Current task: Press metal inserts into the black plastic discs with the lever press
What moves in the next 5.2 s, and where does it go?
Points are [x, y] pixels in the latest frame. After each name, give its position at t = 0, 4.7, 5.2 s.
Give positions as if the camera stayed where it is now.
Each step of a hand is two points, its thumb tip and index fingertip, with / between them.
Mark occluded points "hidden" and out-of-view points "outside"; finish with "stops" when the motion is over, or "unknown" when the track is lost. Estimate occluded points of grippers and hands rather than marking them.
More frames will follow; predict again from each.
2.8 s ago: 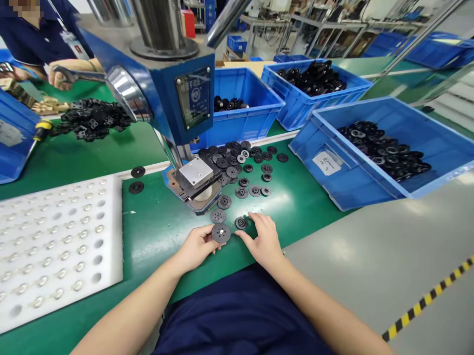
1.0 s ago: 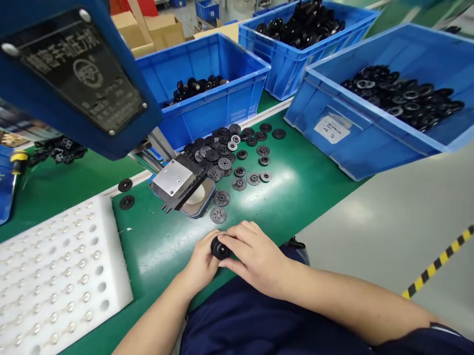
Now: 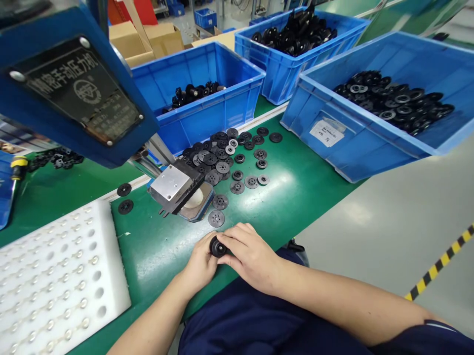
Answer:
black roller with metal shaft and disc: [216, 247] [164, 182] [164, 184]
left hand: [222, 246]/[228, 244] [182, 173]/[177, 175] [177, 176]/[177, 173]

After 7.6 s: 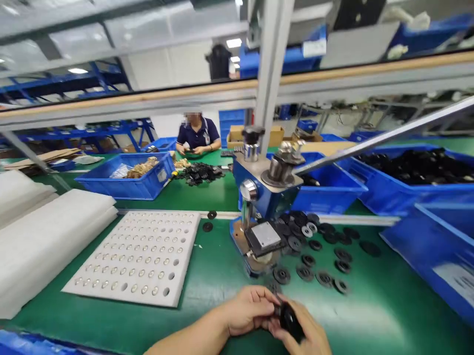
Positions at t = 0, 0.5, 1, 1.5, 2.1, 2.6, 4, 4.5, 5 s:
black roller with metal shaft and disc: [282, 315] [279, 319] [277, 318] [275, 316] [272, 316] [271, 312] [257, 248] [262, 225] [265, 226]
small black plastic disc: [291, 320] [282, 321] [280, 320] [278, 318] [275, 318] [274, 315] [266, 249] hidden hidden
steel press lever with red grip: [393, 131] [393, 131] [393, 131] [393, 131] [393, 131] [393, 131] [393, 131] [368, 178] [344, 226]
left hand: [273, 307]/[276, 305] [288, 339]/[287, 330] [285, 329]/[280, 315] [283, 330]/[278, 316] [280, 331]/[272, 311] [269, 312]/[269, 304] [260, 259]/[257, 248] [271, 228]/[266, 226] [273, 230]/[268, 234]
right hand: [280, 331]/[280, 298] [270, 338]/[277, 303] [273, 340]/[277, 303] [271, 338]/[276, 302] [272, 337]/[274, 302] [279, 328]/[275, 305] unknown

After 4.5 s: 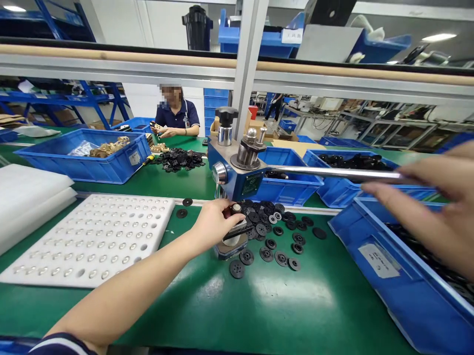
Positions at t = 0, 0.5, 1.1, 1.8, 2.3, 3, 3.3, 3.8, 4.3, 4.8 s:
black roller with metal shaft and disc: [233, 211] [235, 212] [235, 212] [244, 278] [237, 294] [238, 300] [237, 292] [237, 295] [238, 292] [235, 290]
small black plastic disc: hidden hidden hidden [254, 279] [243, 295] [244, 301] [242, 293] [242, 296] [242, 293] [240, 293]
steel press lever with red grip: [281, 170] [299, 213] [297, 213] [271, 147] stops
left hand: [241, 214]/[237, 213] [243, 216]/[237, 219] [244, 215]/[239, 219] [246, 288]/[247, 279] [238, 297]/[243, 288] [234, 293]/[245, 295] [239, 290]/[242, 292] [241, 293]/[242, 295] [234, 288]/[244, 294] [239, 292]/[240, 288]

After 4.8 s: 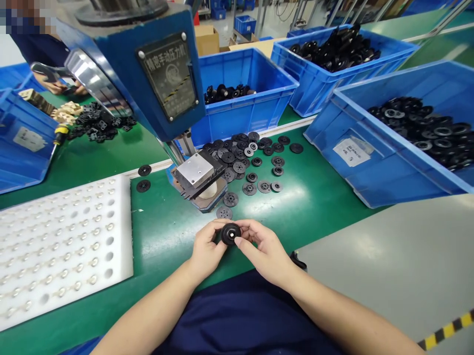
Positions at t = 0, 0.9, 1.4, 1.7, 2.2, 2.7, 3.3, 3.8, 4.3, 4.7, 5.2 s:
black roller with metal shaft and disc: [226, 235] [229, 238] [229, 246] [229, 251] [234, 251] stops
small black plastic disc: [231, 235] [234, 239] [234, 246] [234, 251] [240, 250] stops
left hand: [231, 233]/[230, 230] [229, 234]/[234, 232] [236, 244]/[231, 240] [238, 252]/[229, 247] [240, 252]/[243, 244] [242, 253]/[247, 247] [242, 251]/[244, 249] [242, 251]/[244, 249] [242, 250]/[247, 248] [242, 247]/[248, 245] [241, 247]/[247, 244]
right hand: [236, 237]/[230, 227] [238, 241]/[234, 234] [239, 245]/[231, 237] [240, 249]/[229, 242] [245, 252]/[232, 242] [248, 253]/[232, 245] [251, 253]/[239, 254] [249, 252]/[235, 244] [250, 252]/[240, 246] [250, 251]/[239, 245] [248, 250]/[236, 243]

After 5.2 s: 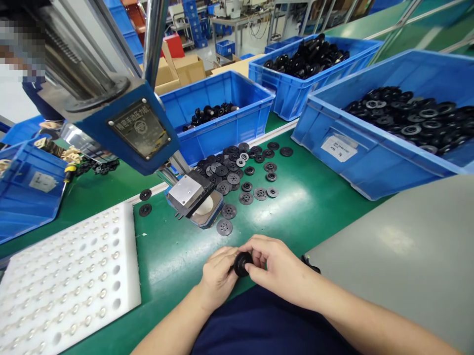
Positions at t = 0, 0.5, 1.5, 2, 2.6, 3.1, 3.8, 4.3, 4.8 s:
black roller with metal shaft and disc: [239, 264] [238, 263] [248, 259] [237, 263] [235, 258] [235, 259] [245, 249] [238, 149] hidden
small black plastic disc: [244, 263] [243, 263] [252, 257] [242, 262] [240, 258] [239, 257] [249, 247] [240, 149] hidden
left hand: [243, 260]/[249, 257] [243, 261]/[246, 261] [249, 257]/[249, 260] [241, 261]/[242, 260] [243, 258]/[237, 261] [241, 255]/[241, 258] [247, 251]/[248, 251] [259, 252]/[249, 231] [254, 249]/[250, 235]

